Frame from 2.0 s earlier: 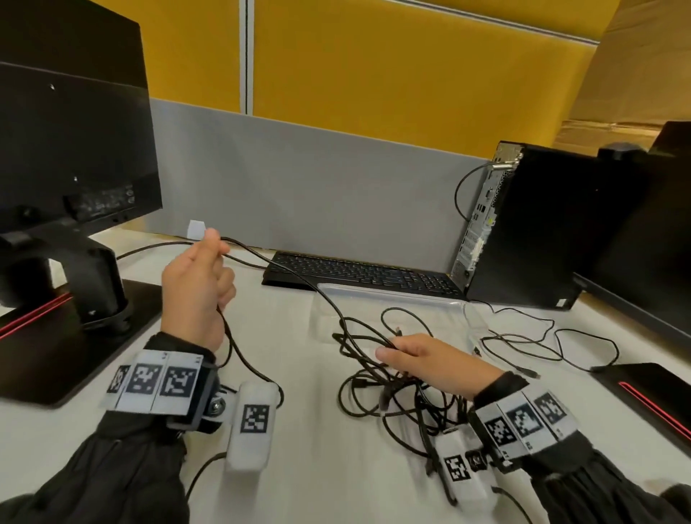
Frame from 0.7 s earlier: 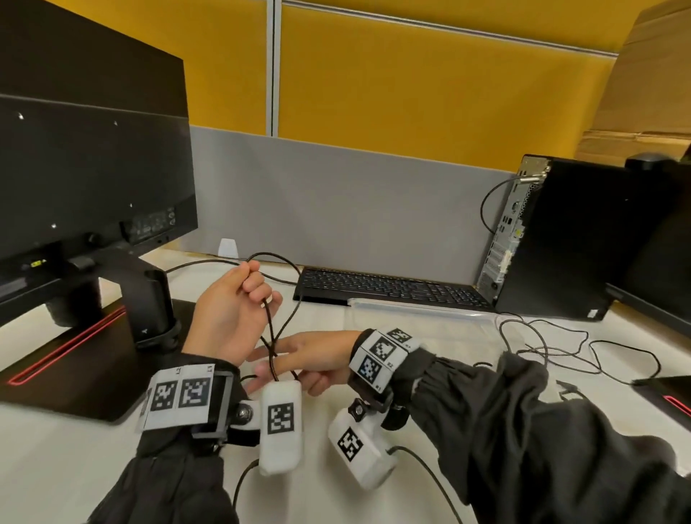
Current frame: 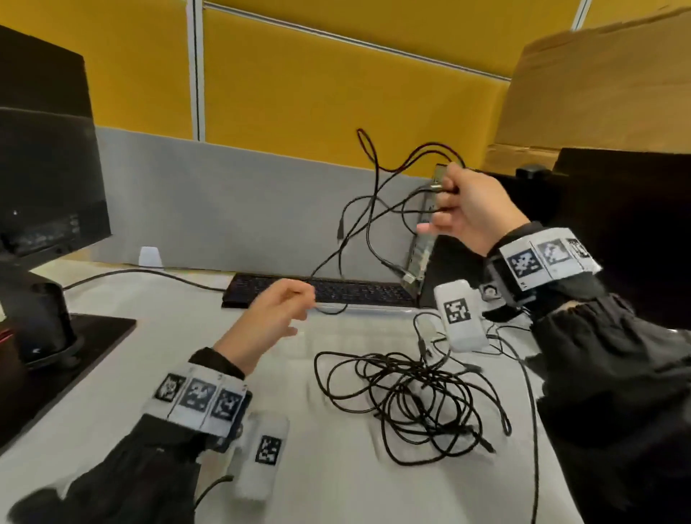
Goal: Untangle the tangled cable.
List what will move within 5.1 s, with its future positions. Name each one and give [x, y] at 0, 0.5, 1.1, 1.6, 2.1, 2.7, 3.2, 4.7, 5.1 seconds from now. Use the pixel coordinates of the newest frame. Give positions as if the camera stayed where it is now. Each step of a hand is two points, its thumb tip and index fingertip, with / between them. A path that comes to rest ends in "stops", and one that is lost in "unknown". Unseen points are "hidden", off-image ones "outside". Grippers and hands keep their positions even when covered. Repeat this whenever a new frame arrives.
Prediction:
tangled bundle of black cables: [416, 402] [432, 407] [354, 407] [318, 395] [317, 401] [323, 377] [332, 365] [327, 393] [325, 394]
thin black cable: [389, 200] [495, 328] [510, 337] [474, 337] stops
left hand: [316, 292]/[320, 288] [374, 430]/[383, 407] [308, 389]/[298, 380] [277, 369]/[263, 365] [279, 367]/[279, 371] [289, 342]/[275, 346] [277, 343]/[289, 303] [287, 322]/[288, 337] [255, 296]/[265, 280]
right hand: [449, 165]/[450, 184] [512, 320]/[522, 314] [433, 379]/[437, 359] [517, 311]/[521, 314] [353, 330]/[345, 320] [343, 352]/[339, 345] [367, 325]/[367, 321] [417, 294]/[402, 293] [379, 314]/[370, 310]

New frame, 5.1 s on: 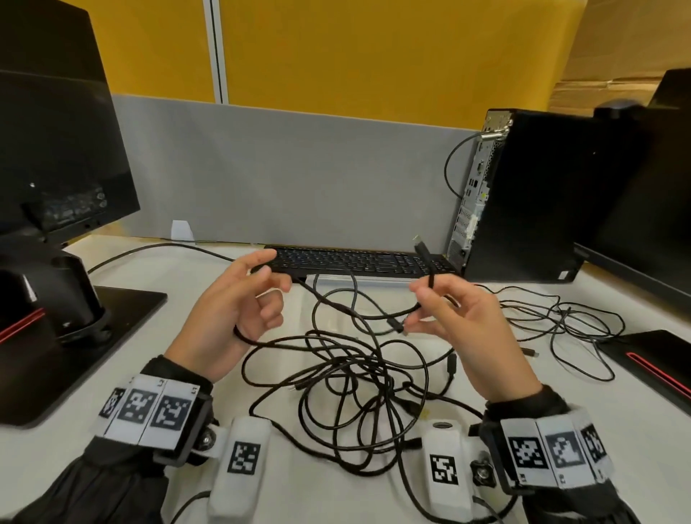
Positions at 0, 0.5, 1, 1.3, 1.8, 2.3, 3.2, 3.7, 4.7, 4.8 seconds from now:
tangled bundle of black cables: [351, 384] [333, 391] [334, 402] [335, 369] [347, 377] [352, 383] [356, 373] [367, 365] [354, 378] [351, 380]
left hand: [271, 268]/[283, 251] [254, 259]/[270, 232] [349, 380]/[354, 306] [337, 344]/[350, 319] [333, 353]/[296, 271] [329, 332]/[341, 340] [341, 381]/[351, 332] [353, 386]/[343, 362] [333, 327]/[335, 304] [333, 324]/[337, 304]
right hand: [417, 289]/[407, 285] [306, 358]/[302, 331] [354, 214]/[343, 220] [536, 104]/[530, 98] [535, 235]/[523, 247] [511, 257]/[527, 284] [385, 310]/[381, 321] [387, 233]/[376, 249] [411, 307]/[400, 313] [397, 312]/[393, 315]

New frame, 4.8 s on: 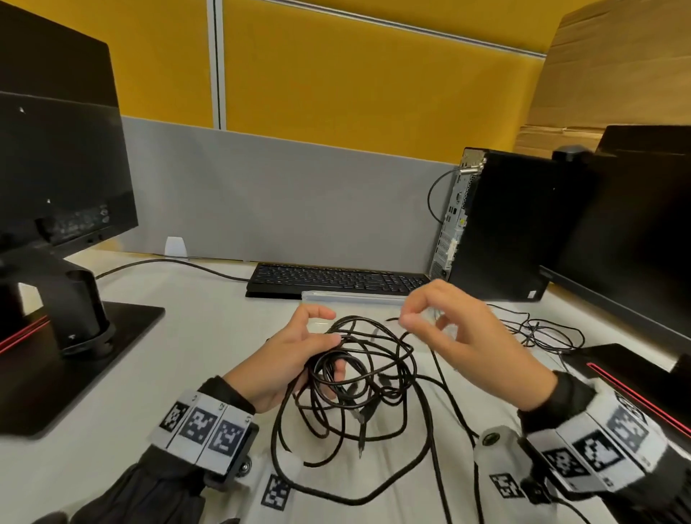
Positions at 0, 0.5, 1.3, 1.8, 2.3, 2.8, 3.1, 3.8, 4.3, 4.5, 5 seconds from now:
tangled bundle of black cables: [356, 384] [346, 374] [367, 387] [343, 395] [406, 390] [420, 399] [391, 412] [413, 389] [410, 396] [404, 400] [389, 396]
thick black cable: hidden hidden hidden hidden [264, 303] [298, 398] [328, 458] [272, 483] hidden hidden hidden
left hand: [337, 334]/[340, 317] [328, 311]/[324, 306] [347, 323]/[345, 309] [337, 303]/[342, 338] [209, 242]/[233, 258] [313, 287]/[326, 268] [368, 340]/[353, 356] [251, 252]/[243, 230] [409, 387]/[415, 330] [388, 379]/[371, 374] [357, 410]/[352, 396]
right hand: [399, 321]/[394, 325] [372, 358]/[386, 373] [374, 343]/[393, 376] [326, 332]/[327, 318] [385, 354]/[397, 369] [395, 351]/[418, 370] [364, 349]/[385, 367] [398, 386]/[421, 403] [386, 363]/[378, 373] [379, 368]/[381, 351] [355, 396]/[356, 375]

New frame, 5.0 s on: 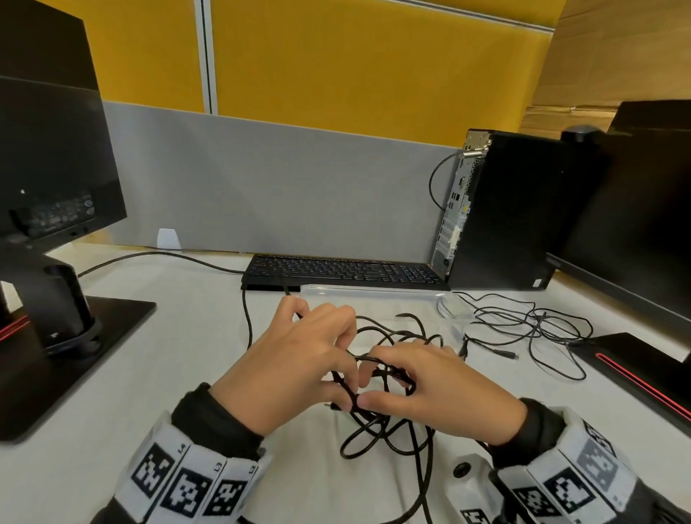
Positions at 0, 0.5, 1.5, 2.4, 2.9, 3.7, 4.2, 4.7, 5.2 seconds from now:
tangled bundle of black cables: [389, 394] [398, 369] [441, 394] [476, 394] [476, 375] [473, 384] [452, 391] [411, 377] [397, 418]
thick black cable: hidden [276, 282] [194, 341] [271, 413] [219, 383] [296, 300] [262, 294] [388, 252] [289, 217]
left hand: [355, 410]/[350, 395] [252, 248]/[253, 249] [407, 331]/[401, 283] [288, 276]/[302, 284] [430, 420]/[416, 423] [290, 221]/[318, 226] [199, 223]/[232, 227] [410, 280]/[414, 295] [295, 168]/[318, 191]
right hand: [352, 396]/[354, 372] [421, 395]/[424, 389] [429, 336]/[438, 351] [498, 310]/[503, 334] [498, 292]/[501, 308] [435, 280]/[424, 257] [414, 327]/[427, 347] [408, 208]/[405, 237] [361, 393]/[368, 404]

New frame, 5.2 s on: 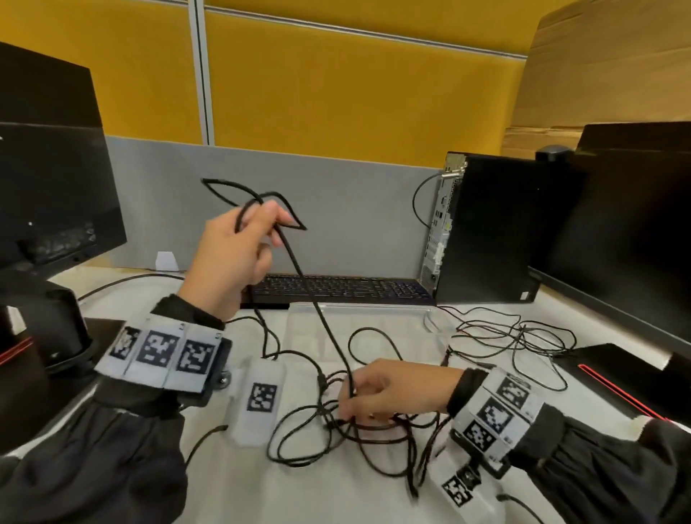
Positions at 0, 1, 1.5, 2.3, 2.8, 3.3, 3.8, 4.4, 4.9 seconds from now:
tangled bundle of black cables: [362, 427] [413, 389] [411, 403] [412, 412] [407, 418] [400, 427] [400, 427] [420, 416] [376, 404]
thick black cable: [265, 243] [398, 349] [409, 329] [239, 175] [284, 248] [173, 296] [406, 237] [513, 331] [473, 331]
left hand: [270, 199]/[290, 219] [405, 303]/[404, 323] [402, 283]/[398, 298] [226, 111]/[252, 125] [284, 180]/[308, 199] [191, 224]/[219, 238] [374, 317]/[392, 273] [370, 458]/[391, 413] [341, 376]/[334, 378]
right hand: [337, 405]/[343, 415] [401, 282]/[401, 297] [416, 298]/[409, 313] [426, 352]/[426, 365] [274, 420]/[257, 356] [284, 344]/[287, 349] [410, 226]/[408, 246] [507, 347]/[526, 336] [411, 398]/[418, 408]

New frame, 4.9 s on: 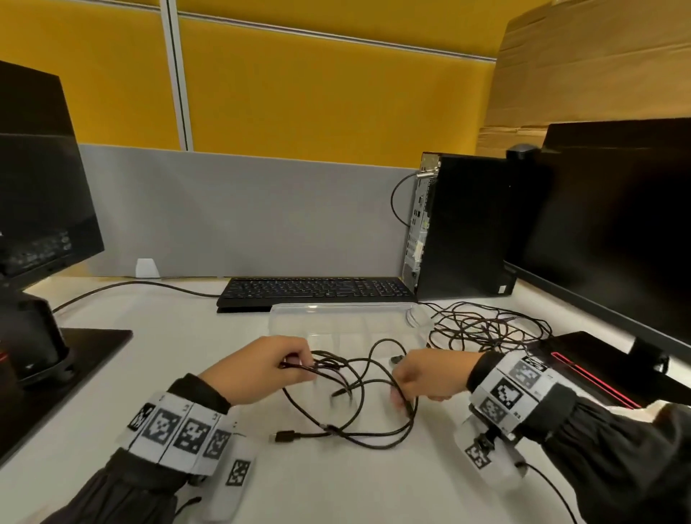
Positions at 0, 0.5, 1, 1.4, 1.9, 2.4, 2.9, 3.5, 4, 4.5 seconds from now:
tangled bundle of black cables: [354, 398] [276, 388] [264, 367] [236, 364] [257, 372] [252, 357] [256, 350] [278, 355] [251, 347] [244, 356]
left hand: [320, 373]/[313, 375] [318, 344]/[323, 323] [274, 322]/[291, 324] [243, 308]/[254, 319] [255, 307]/[269, 314] [251, 315]/[263, 305] [240, 317]/[247, 326] [248, 326]/[235, 339] [216, 293]/[224, 310] [211, 287]/[213, 306]
right hand: [389, 391]/[398, 400] [309, 291]/[307, 309] [389, 212]/[373, 225] [488, 223]/[473, 227] [277, 312]/[278, 314] [301, 265]/[293, 284] [385, 250]/[372, 261] [442, 266]/[432, 267] [383, 280]/[378, 265] [291, 318]/[281, 302]

